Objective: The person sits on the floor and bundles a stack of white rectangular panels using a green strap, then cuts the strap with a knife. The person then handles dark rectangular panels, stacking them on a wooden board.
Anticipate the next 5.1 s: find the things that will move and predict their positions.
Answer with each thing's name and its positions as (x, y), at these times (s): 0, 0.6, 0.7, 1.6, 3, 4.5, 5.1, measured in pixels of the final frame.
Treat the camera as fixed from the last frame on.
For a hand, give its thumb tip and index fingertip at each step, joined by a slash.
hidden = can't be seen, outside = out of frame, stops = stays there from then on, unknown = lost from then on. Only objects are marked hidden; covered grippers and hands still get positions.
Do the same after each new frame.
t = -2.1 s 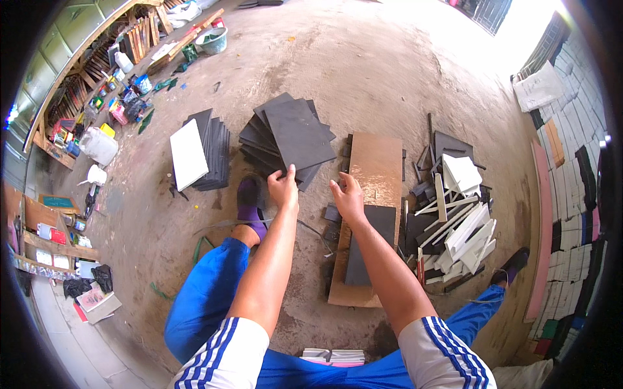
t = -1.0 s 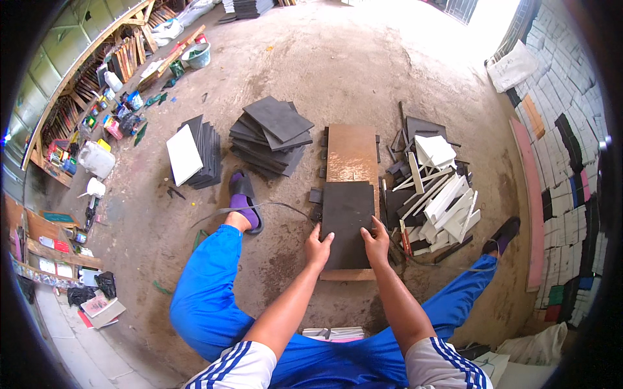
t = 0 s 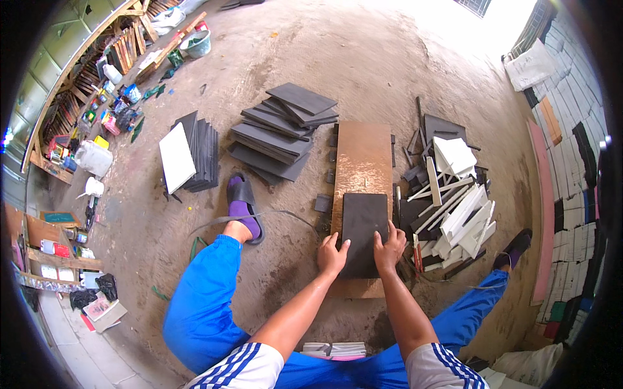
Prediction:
dark rectangular panel: (302, 98) (302, 98) (299, 99) (305, 127) (311, 138) (335, 171) (368, 230)
left hand: (348, 241)/(334, 232) (300, 174)/(298, 140) (298, 174)/(295, 144) (307, 181)/(295, 164) (354, 246)/(340, 232) (322, 197)/(312, 191) (354, 259)/(341, 246)
right hand: (376, 233)/(389, 221) (328, 131)/(314, 112) (326, 125)/(307, 109) (311, 149)/(328, 136) (374, 237)/(394, 227) (363, 189)/(364, 182) (385, 254)/(394, 246)

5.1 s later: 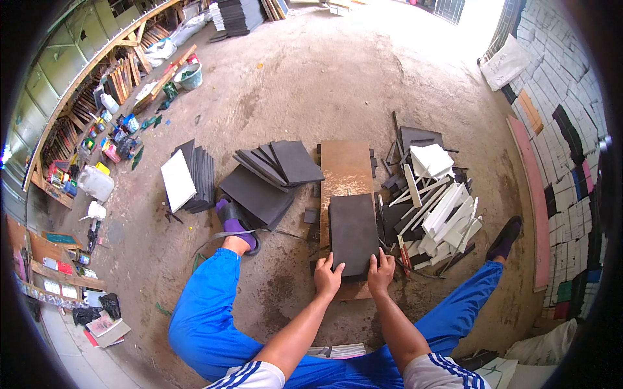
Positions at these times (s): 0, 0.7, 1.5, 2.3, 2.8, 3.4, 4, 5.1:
dark rectangular panel: (297, 161) (297, 161) (298, 162) (358, 242) (352, 240) (353, 241) (353, 241) hidden
dark rectangular panel: hidden hidden hidden (291, 162) (291, 162) (290, 159) (286, 177) (352, 241)
left hand: (344, 264)/(332, 253) (342, 263)/(328, 254) (292, 200)/(290, 200) (345, 258)/(332, 243) (344, 260)/(329, 247) (299, 212)/(293, 210) (291, 196)/(277, 189) (344, 263)/(329, 249)
right hand: (373, 257)/(381, 249) (368, 258)/(377, 250) (320, 185)/(313, 171) (371, 246)/(382, 233) (364, 246)/(376, 234) (303, 193)/(300, 176) (304, 218)/(299, 204) (364, 246)/(377, 232)

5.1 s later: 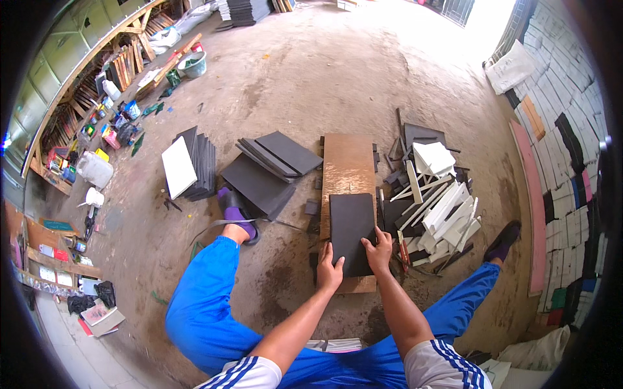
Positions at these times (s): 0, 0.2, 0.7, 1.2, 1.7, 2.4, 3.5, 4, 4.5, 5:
dark rectangular panel: (289, 153) (289, 153) (289, 153) (290, 148) (290, 170) (357, 233) (349, 239) (349, 239) (349, 239) hidden
dark rectangular panel: hidden hidden hidden hidden hidden (277, 157) (277, 157) (280, 147) (315, 193) (358, 232)
left hand: (343, 256)/(329, 241) (342, 258)/(329, 244) (317, 232)/(303, 225) (301, 207)/(297, 205) (295, 192)/(291, 186) (345, 246)/(332, 232) (305, 225)/(299, 220) (298, 214)/(295, 211) (301, 218)/(291, 200) (345, 248)/(331, 232)
right hand: (363, 240)/(377, 227) (363, 240)/(377, 227) (331, 216)/(337, 199) (309, 173)/(305, 163) (311, 221)/(315, 205) (371, 248)/(382, 236) (311, 202)/(311, 186) (306, 176)/(304, 158) (343, 212)/(360, 192) (368, 246)/(383, 232)

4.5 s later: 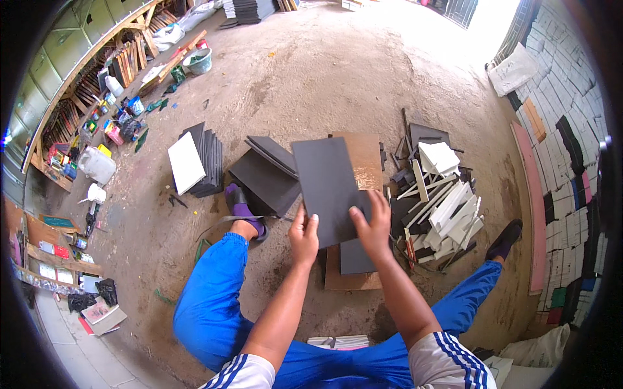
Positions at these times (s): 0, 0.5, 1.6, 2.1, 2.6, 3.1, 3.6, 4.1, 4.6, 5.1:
dark rectangular panel: (328, 191) (368, 230) (362, 235) (362, 235) (362, 235) (362, 235) hidden hidden hidden hidden
dark rectangular panel: (274, 153) (274, 153) (274, 153) (278, 153) (285, 137) (324, 181) (368, 233) stops
left hand: (314, 215)/(303, 197) (354, 246)/(340, 230) (334, 235)/(321, 224) (301, 189)/(290, 176) (302, 188)/(289, 183) (316, 203)/(307, 187) (357, 245)/(341, 228) (353, 243)/(338, 228) (313, 220)/(302, 217) (284, 190)/(282, 193)
right hand: (356, 210)/(372, 190) (376, 244)/(391, 230) (350, 226)/(359, 211) (293, 172)/(306, 166) (309, 164)/(314, 166) (349, 197)/(367, 179) (378, 238)/(393, 223) (373, 236)/(389, 223) (328, 216)/(337, 197) (299, 183)/(302, 177)

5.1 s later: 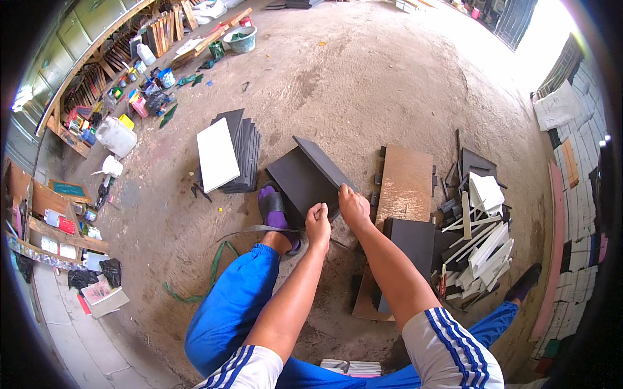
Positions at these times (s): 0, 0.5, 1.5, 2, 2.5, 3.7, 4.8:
dark rectangular panel: (325, 163) (343, 196) (403, 260) (407, 258) (407, 258) hidden hidden
dark rectangular panel: (301, 183) (301, 183) (301, 183) (301, 183) (305, 189) (406, 259) (408, 261)
left hand: (325, 203)/(320, 203) (328, 216)/(316, 194) (387, 269)/(375, 251) (344, 245)/(328, 234) (311, 218)/(297, 217) (391, 269)/(380, 254) (316, 221)/(302, 217)
right hand: (341, 195)/(345, 188) (368, 231)/(385, 210) (413, 266)/(428, 253) (378, 249)/(392, 231) (330, 208)/(346, 193) (416, 265)/(432, 253) (335, 218)/(349, 199)

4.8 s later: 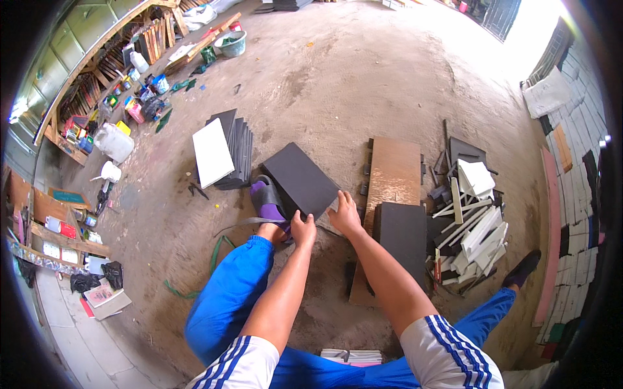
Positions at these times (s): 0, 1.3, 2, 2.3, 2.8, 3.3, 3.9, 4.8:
dark rectangular panel: (301, 181) (402, 251) (396, 245) (397, 245) (405, 247) (405, 247) (405, 247) hidden
dark rectangular panel: hidden (301, 182) (301, 182) (301, 182) (301, 182) (306, 189) (369, 211) (402, 248)
left hand: (311, 213)/(297, 210) (385, 257)/(374, 239) (384, 253)/(371, 237) (385, 254)/(371, 239) (314, 221)/(305, 215) (300, 212)/(294, 209) (335, 225)/(329, 210) (389, 259)/(371, 240)
right hand: (328, 209)/(341, 190) (415, 251)/(427, 238) (411, 247)/(422, 234) (412, 249)/(425, 237) (333, 217)/(342, 198) (326, 200)/(341, 192) (385, 234)/(398, 211) (412, 262)/(426, 250)

